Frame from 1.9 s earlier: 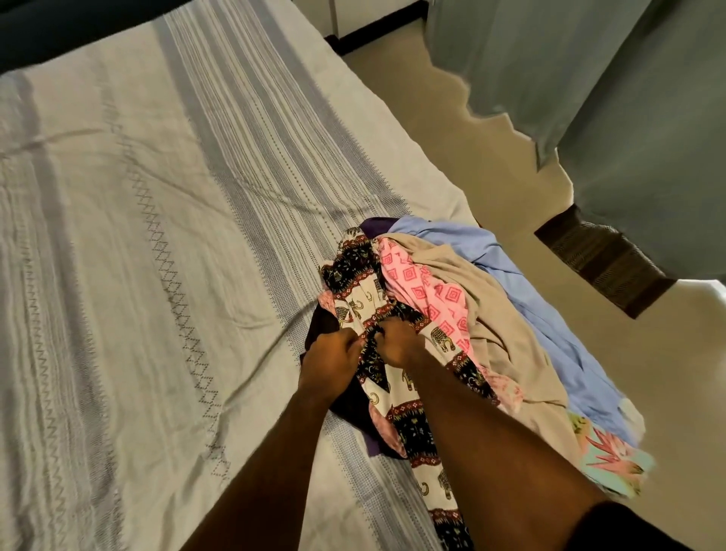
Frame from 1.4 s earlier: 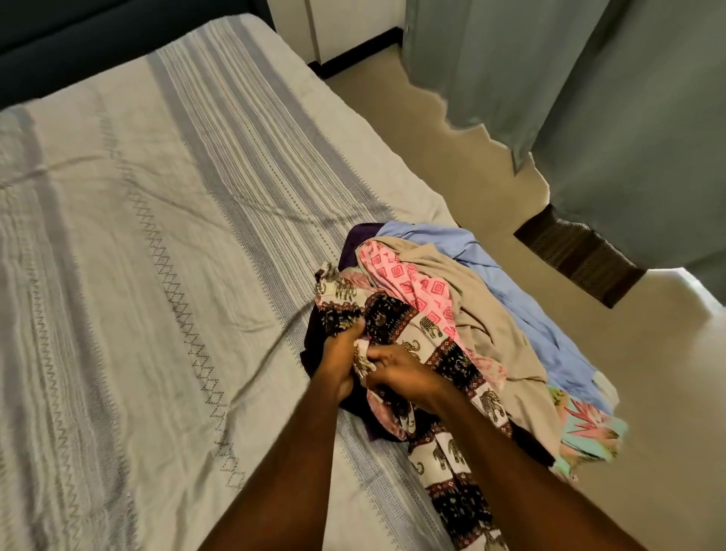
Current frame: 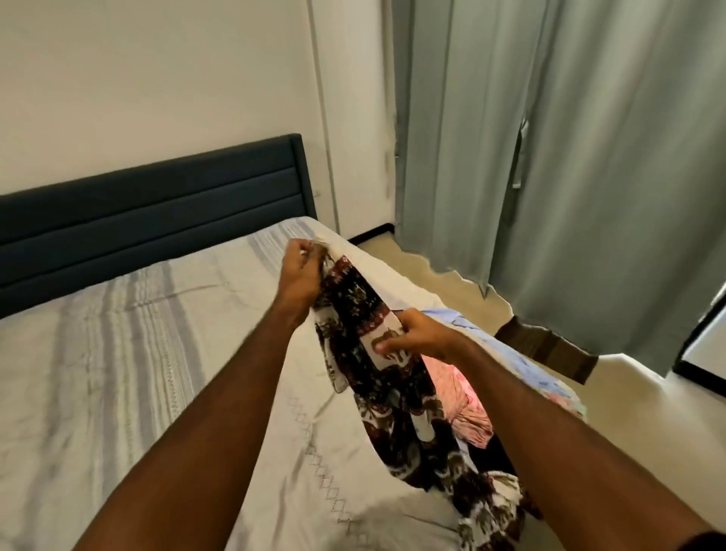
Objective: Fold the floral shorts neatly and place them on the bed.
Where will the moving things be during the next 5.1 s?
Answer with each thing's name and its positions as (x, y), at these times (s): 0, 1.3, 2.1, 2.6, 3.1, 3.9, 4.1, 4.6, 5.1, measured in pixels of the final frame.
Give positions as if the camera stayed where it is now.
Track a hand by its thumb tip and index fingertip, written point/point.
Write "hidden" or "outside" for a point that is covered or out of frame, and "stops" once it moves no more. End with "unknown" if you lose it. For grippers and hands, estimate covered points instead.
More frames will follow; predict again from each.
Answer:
elephant-print pants: (397, 392) (196, 391) outside outside outside (326, 535) (333, 522) (351, 522) (366, 516)
left hand: (318, 243)/(319, 251) (54, 375)/(60, 369) outside outside outside/(267, 544) (343, 448)/(347, 429) (366, 443)/(360, 413) (383, 420)/(384, 422) (411, 422)/(409, 407)
right hand: (377, 347)/(376, 337) (311, 315)/(305, 312) outside/(325, 520) outside outside (380, 458)/(383, 457) (402, 452)/(403, 457) (408, 472)/(413, 468) (479, 491)/(482, 476)

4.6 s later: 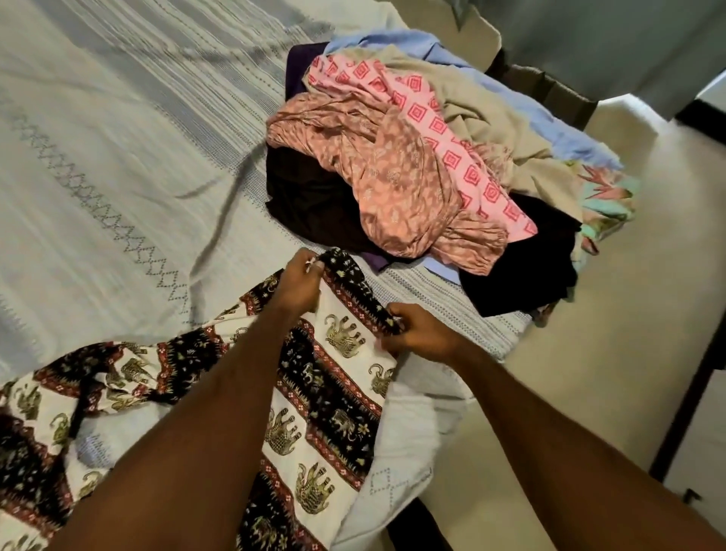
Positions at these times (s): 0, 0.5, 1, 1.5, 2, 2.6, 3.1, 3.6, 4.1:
elephant-print pants: (284, 443) (309, 424) (226, 438) (128, 506) (80, 517) (68, 546) (88, 531) (157, 469) (127, 480)
left hand: (319, 264)/(321, 266) (370, 261)/(363, 235) (146, 329)/(140, 320) outside outside outside outside (68, 443)/(8, 402) (79, 441)/(1, 395)
right hand: (372, 347)/(380, 332) (485, 345)/(489, 322) (283, 326)/(272, 309) (100, 377)/(107, 327) (32, 392)/(78, 371) outside outside (219, 334)/(222, 299) (232, 232)/(211, 183)

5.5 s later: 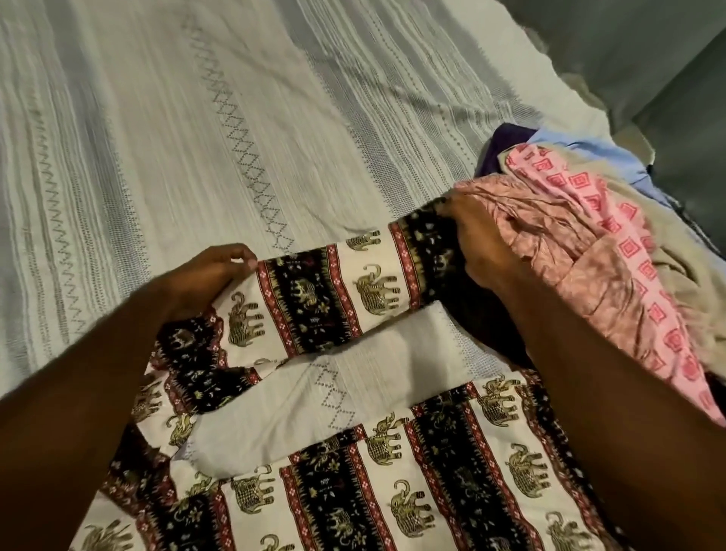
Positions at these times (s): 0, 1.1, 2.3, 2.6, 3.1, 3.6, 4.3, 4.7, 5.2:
elephant-print pants: (295, 477) (257, 492) (242, 393) (225, 388) (213, 473) (192, 482) outside outside outside
left hand: (254, 264)/(256, 276) (244, 382)/(241, 373) (209, 332)/(178, 297) (143, 319)/(141, 311) outside outside outside outside outside
right hand: (438, 207)/(435, 216) (408, 271)/(414, 282) (390, 198)/(388, 193) (363, 199)/(366, 172) (145, 314)/(116, 291) (133, 314)/(139, 295) (199, 449)/(189, 424) outside outside

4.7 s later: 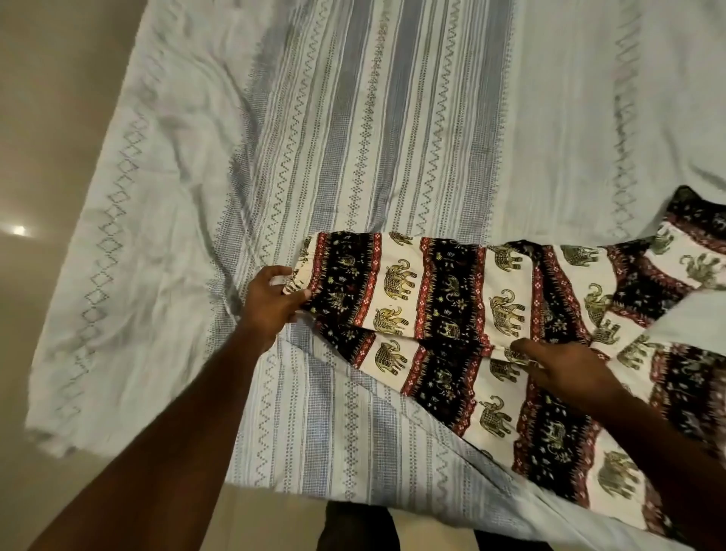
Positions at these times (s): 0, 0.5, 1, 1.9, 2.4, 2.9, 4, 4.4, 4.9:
elephant-print pants: (505, 352) (541, 354) (540, 377) (555, 354) (585, 374) (567, 414) (575, 415) (562, 407) (552, 407)
left hand: (307, 296)/(290, 277) (362, 306)/(339, 273) (604, 338)/(596, 313) (625, 335)/(616, 333) (629, 415)/(633, 410) (620, 507)/(620, 490) (414, 387)/(418, 369) (399, 374)/(406, 353) (390, 364)/(395, 354)
right hand: (530, 380)/(514, 347) (495, 386)/(497, 365) (670, 327)/(662, 322) outside outside outside (540, 478)/(543, 471) (520, 473)/(530, 471) (489, 444)/(495, 447)

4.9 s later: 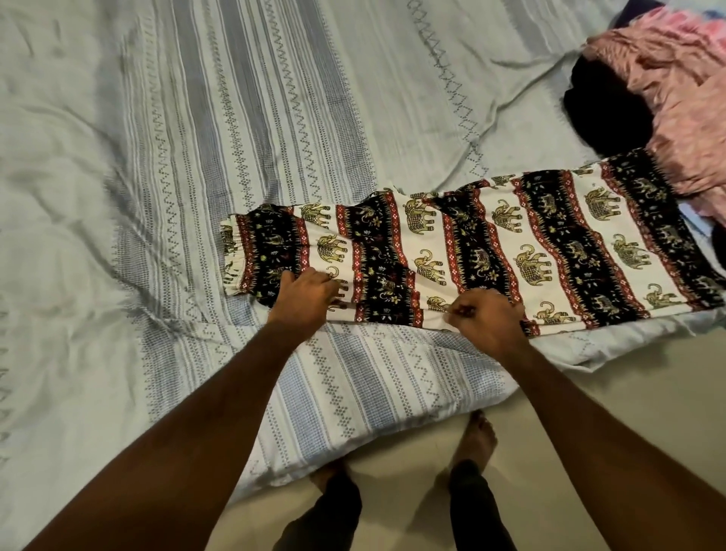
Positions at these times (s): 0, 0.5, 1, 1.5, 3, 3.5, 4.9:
elephant-print pants: (471, 256) (453, 253) (438, 253) (429, 249) (449, 238) (461, 249) (426, 247)
left hand: (331, 294)/(334, 286) (236, 253)/(215, 250) (244, 250)/(240, 255) (241, 232)/(222, 229) (341, 218)/(339, 210) (350, 227)/(337, 230) (258, 203)/(270, 213)
right hand: (441, 315)/(448, 315) (382, 309)/(390, 304) (239, 298)/(262, 248) (227, 300)/(238, 260) (356, 281)/(360, 288) (352, 287)/(376, 286) (278, 309)/(273, 296)

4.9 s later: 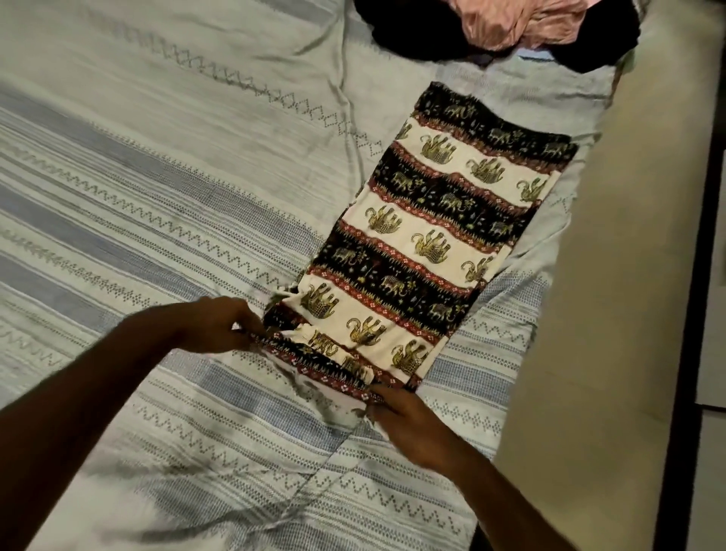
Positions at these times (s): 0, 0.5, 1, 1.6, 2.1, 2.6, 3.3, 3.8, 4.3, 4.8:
elephant-print pants: (422, 244) (439, 228) (439, 232) (441, 229) (424, 250) (439, 235) (440, 238) (426, 244) (416, 265) (418, 263)
left hand: (257, 343)/(272, 340) (340, 235)/(333, 256) (328, 253)/(322, 263) (303, 311)/(317, 283) (307, 276)/(317, 281) (361, 223)/(337, 241) (355, 305)/(346, 261) (335, 282)/(332, 251) (360, 243)/(349, 254) (350, 234)/(319, 232)
right hand: (370, 405)/(353, 399) (430, 315)/(442, 321) (453, 324)/(463, 325) (409, 377)/(419, 316) (437, 353)/(426, 355) (467, 284)/(475, 297) (428, 343)/(459, 301) (452, 333)/(449, 310) (471, 293)/(481, 305) (477, 295)/(496, 291)

